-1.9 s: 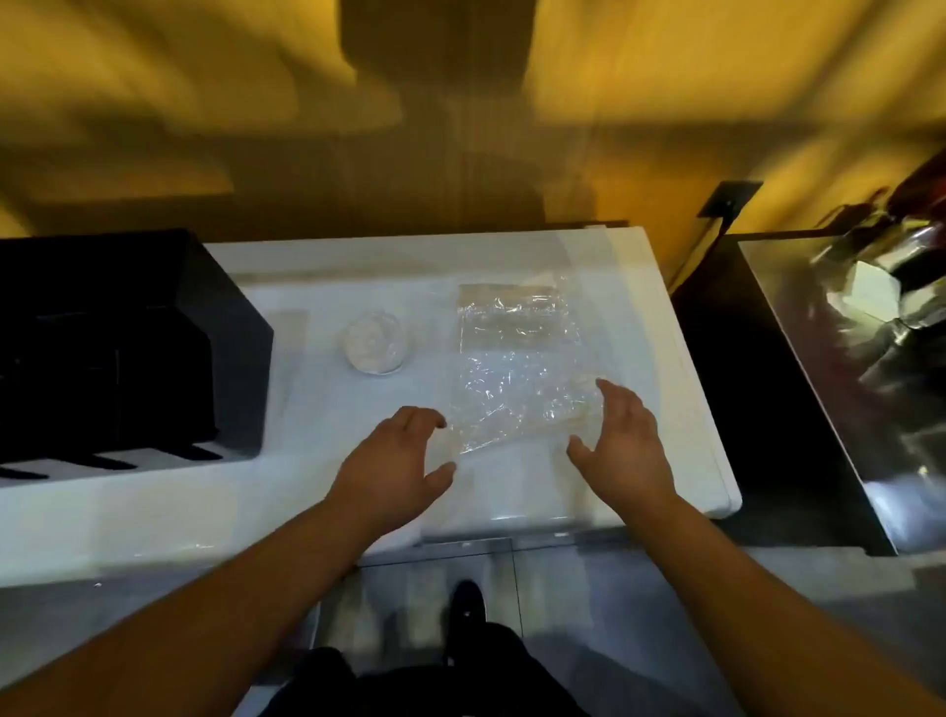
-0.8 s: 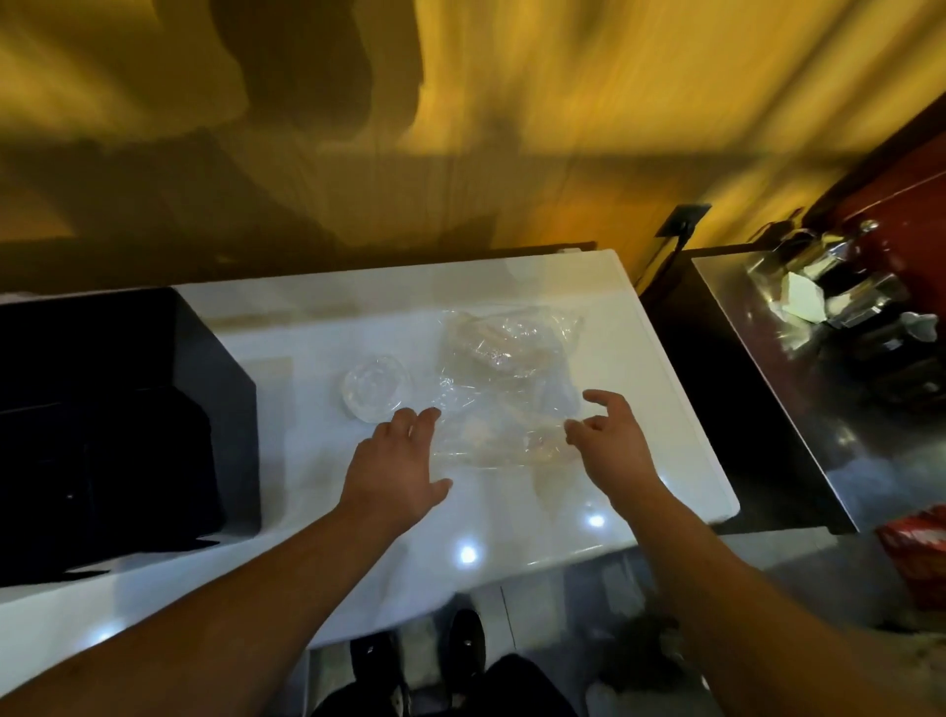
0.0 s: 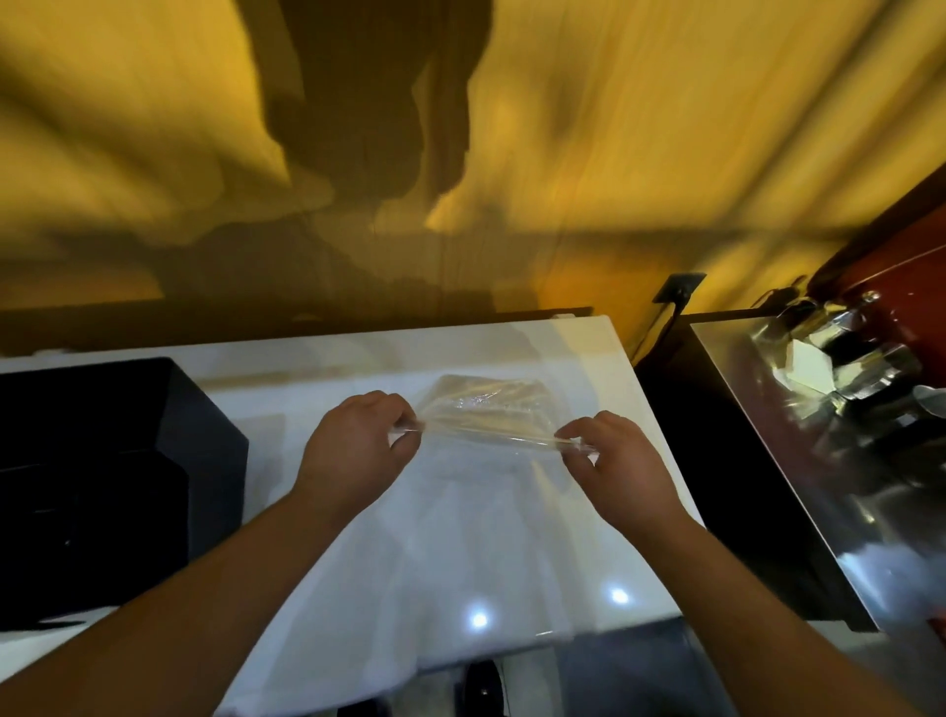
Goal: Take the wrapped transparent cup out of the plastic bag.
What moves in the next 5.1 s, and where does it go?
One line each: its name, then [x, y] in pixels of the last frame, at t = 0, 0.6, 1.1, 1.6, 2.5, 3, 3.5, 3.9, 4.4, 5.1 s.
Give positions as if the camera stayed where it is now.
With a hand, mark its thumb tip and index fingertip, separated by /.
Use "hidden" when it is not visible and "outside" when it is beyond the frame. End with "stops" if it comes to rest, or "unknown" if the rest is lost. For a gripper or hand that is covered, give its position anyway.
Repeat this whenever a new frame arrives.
clear plastic bag: [491, 415] [488, 420] [489, 430] [492, 422] [512, 423] [551, 418] [549, 431] [538, 416] [534, 417] [558, 448]
stack of transparent plastic cups: [485, 409] [481, 453] [485, 457] [485, 454] [490, 459] [499, 472] [497, 464] [483, 452] [486, 455] [502, 470]
left hand: [411, 429]/[406, 425] [404, 396]/[387, 376] [396, 473]/[378, 415] [425, 408]/[375, 345] [491, 372]/[511, 370] [556, 426]/[552, 352] [567, 385]/[552, 377] [555, 357]/[541, 365] [541, 370]/[530, 351] [590, 398]/[555, 387]
right hand: [564, 449]/[558, 436] [573, 382]/[576, 387] [568, 409]/[572, 413] [567, 387]/[565, 400] [578, 415]/[569, 403] [596, 363]/[564, 392] [584, 417]/[583, 414] [586, 402]/[573, 391] [581, 391]/[570, 398] [585, 401]/[564, 393]

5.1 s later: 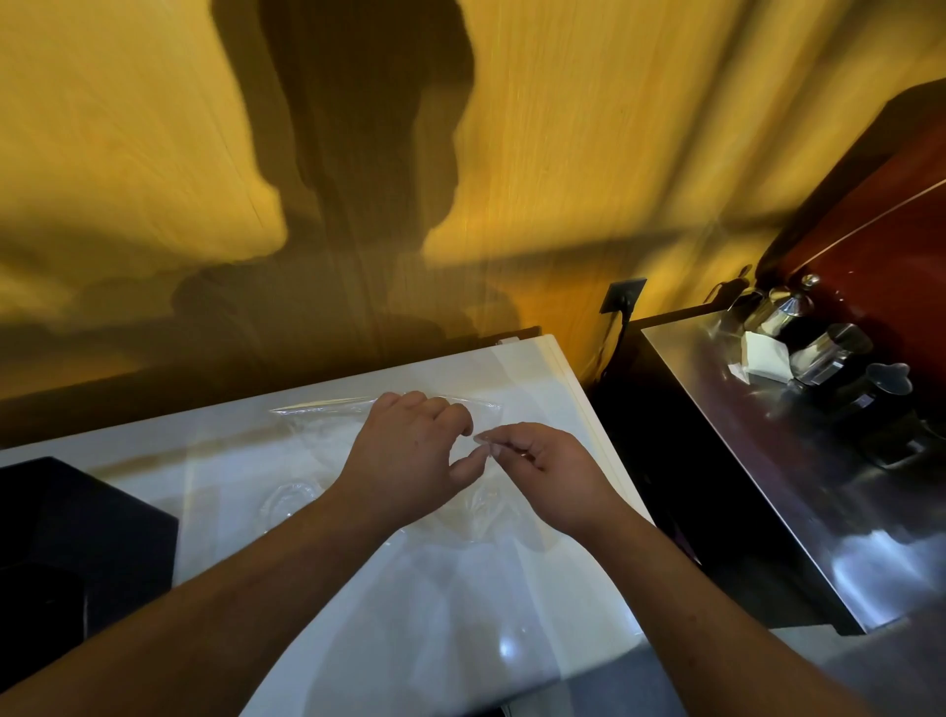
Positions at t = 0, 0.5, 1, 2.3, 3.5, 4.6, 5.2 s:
clear plastic bag: [473, 495] [457, 497] [442, 481] [457, 493] [451, 468] [440, 453] [448, 443]
stack of transparent plastic cups: [451, 513] [444, 512] [432, 502] [450, 513] [442, 503] [440, 494] [442, 486]
left hand: [492, 441]/[464, 430] [477, 423]/[470, 430] [462, 425]/[452, 430] [470, 450]/[438, 433] [450, 441]/[405, 416] [417, 441]/[395, 396] [428, 403]/[415, 410]
right hand: [497, 441]/[478, 434] [467, 456]/[469, 440] [469, 444]/[466, 454] [462, 405]/[467, 444] [481, 429]/[481, 443] [484, 447]/[486, 452] [495, 446]/[501, 441]

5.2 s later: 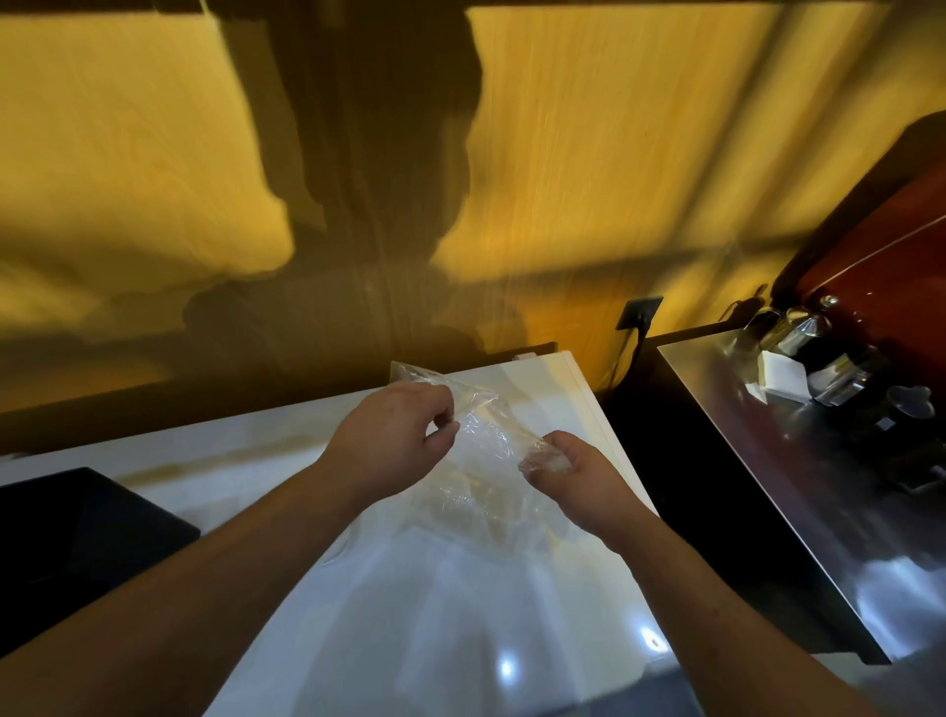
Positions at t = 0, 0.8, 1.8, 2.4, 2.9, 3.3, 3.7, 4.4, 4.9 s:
clear plastic bag: [476, 461] [470, 476] [417, 464] [427, 437] [442, 456] [446, 462] [434, 461] [453, 439] [457, 468]
stack of transparent plastic cups: [470, 504] [484, 491] [420, 510] [425, 487] [438, 512] [449, 512] [441, 525] [441, 509] [453, 513]
left hand: [457, 421]/[446, 428] [425, 478]/[411, 432] [461, 374]/[445, 393] [391, 311]/[373, 329] [432, 424]/[371, 399] [400, 398]/[399, 419] [405, 387]/[410, 406] [401, 362]/[413, 377] [410, 430]/[388, 376]
right hand: [521, 464]/[527, 460] [526, 471]/[519, 469] [446, 451]/[461, 388] [514, 513]/[489, 493] [481, 509]/[475, 486] [477, 494]/[485, 469] [454, 523]/[458, 474] [495, 499]/[499, 485] [488, 429]/[506, 388]

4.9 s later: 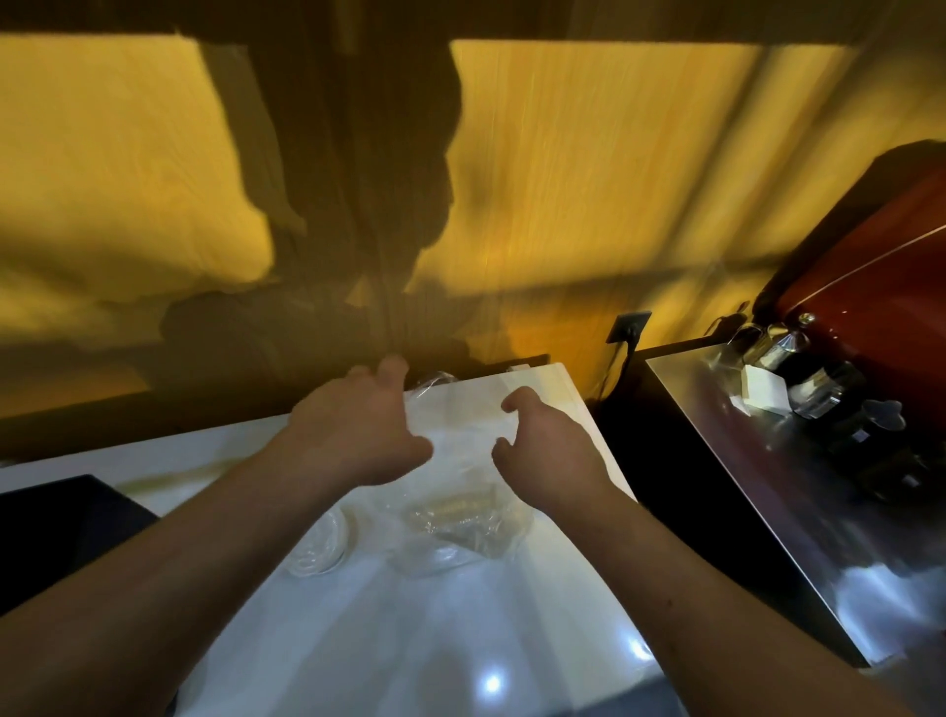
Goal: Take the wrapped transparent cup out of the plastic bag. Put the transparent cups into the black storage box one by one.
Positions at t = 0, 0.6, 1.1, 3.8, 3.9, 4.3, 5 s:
clear plastic bag: [458, 476] [435, 467] [428, 464] [487, 516] [475, 520] [455, 455] [437, 424]
stack of transparent plastic cups: [455, 520] [434, 523] [402, 527] [453, 530] [459, 523] [477, 443] [556, 436]
left hand: [416, 439]/[394, 386] [384, 435]/[379, 415] [396, 412]/[402, 400] [410, 551]/[413, 552] [415, 563]/[417, 543] [410, 510]/[419, 496] [357, 452]/[358, 452]
right hand: [489, 438]/[507, 399] [491, 456]/[510, 376] [430, 487]/[500, 385] [433, 535]/[437, 533] [431, 534]/[438, 527] [447, 445]/[450, 382] [548, 435]/[551, 386]

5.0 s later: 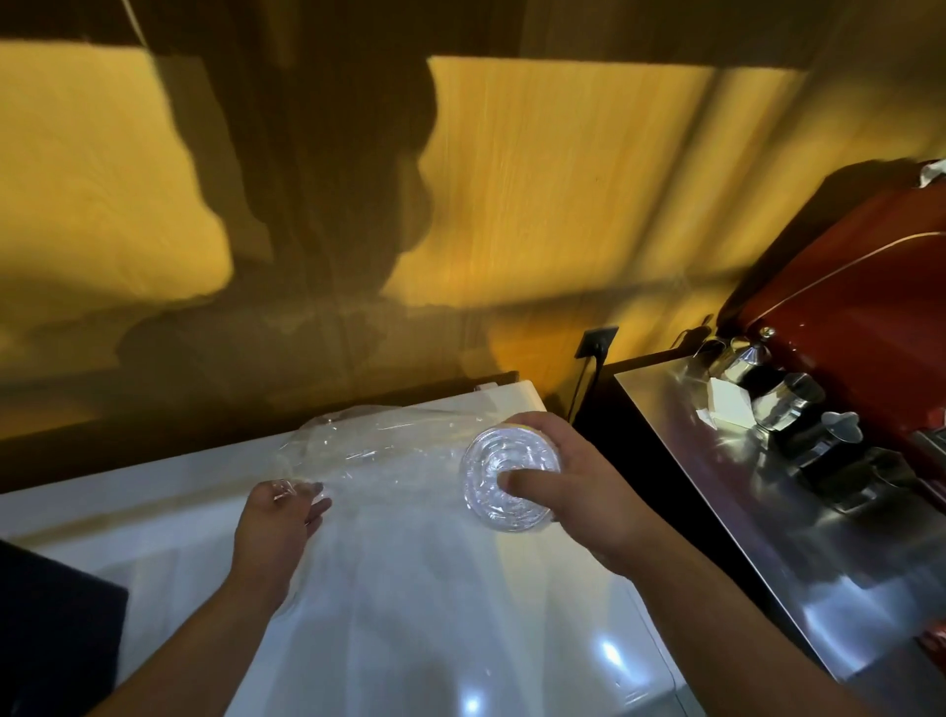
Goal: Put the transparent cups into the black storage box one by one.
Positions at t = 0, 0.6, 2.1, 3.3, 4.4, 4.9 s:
clear plastic bag: [392, 458] [385, 485] [458, 502] stops
stack of transparent plastic cups: [511, 476] [473, 478] [161, 593] outside outside outside
left hand: [308, 488]/[309, 488] [328, 561]/[305, 537] [126, 658]/[100, 541] outside outside outside
right hand: [501, 477]/[507, 421] [478, 467]/[462, 449] [210, 559]/[175, 564] outside outside outside

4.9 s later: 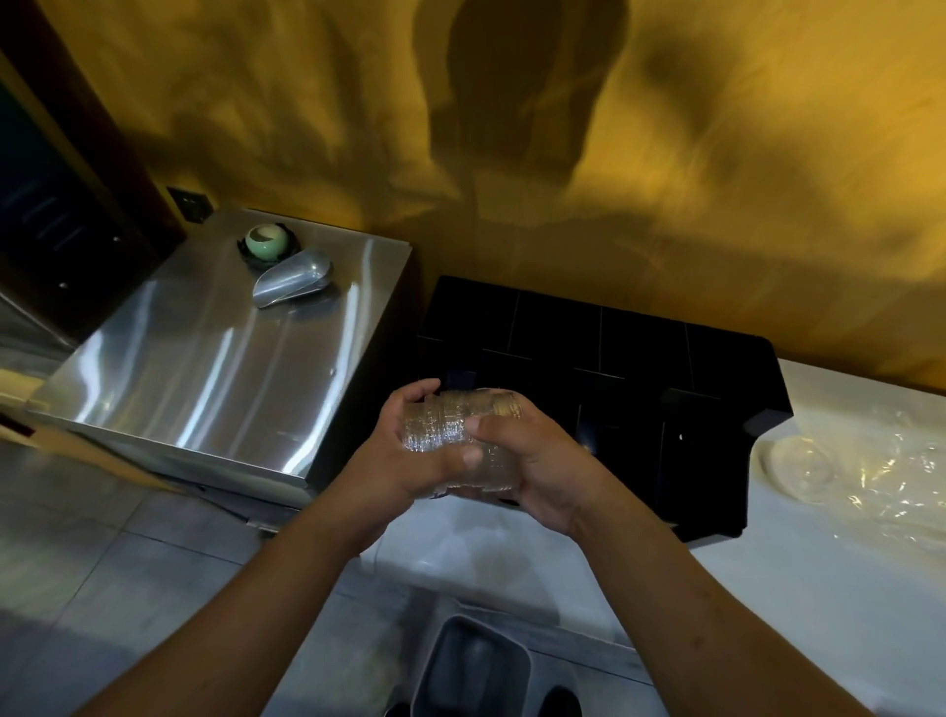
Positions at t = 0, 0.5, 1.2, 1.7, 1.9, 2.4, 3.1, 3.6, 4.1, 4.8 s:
stack of transparent plastic cups: [461, 439] [442, 425] [439, 427] [436, 434] [431, 434] [439, 421] [461, 419] [451, 416] stops
left hand: [471, 463]/[446, 388] [440, 446]/[426, 388] [441, 443]/[425, 386] [429, 451]/[417, 395] [416, 449]/[409, 395] [428, 438]/[421, 386] [456, 424]/[431, 372] [448, 422]/[413, 367] [467, 447]/[409, 367] [450, 438]/[421, 377]
right hand: [461, 430]/[464, 403] [449, 412]/[450, 392] [439, 412]/[441, 395] [443, 422]/[444, 398] [438, 421]/[441, 396] [444, 408]/[448, 382] [471, 406]/[471, 387] [465, 406]/[472, 388] [454, 406]/[455, 390] [447, 412]/[457, 389]

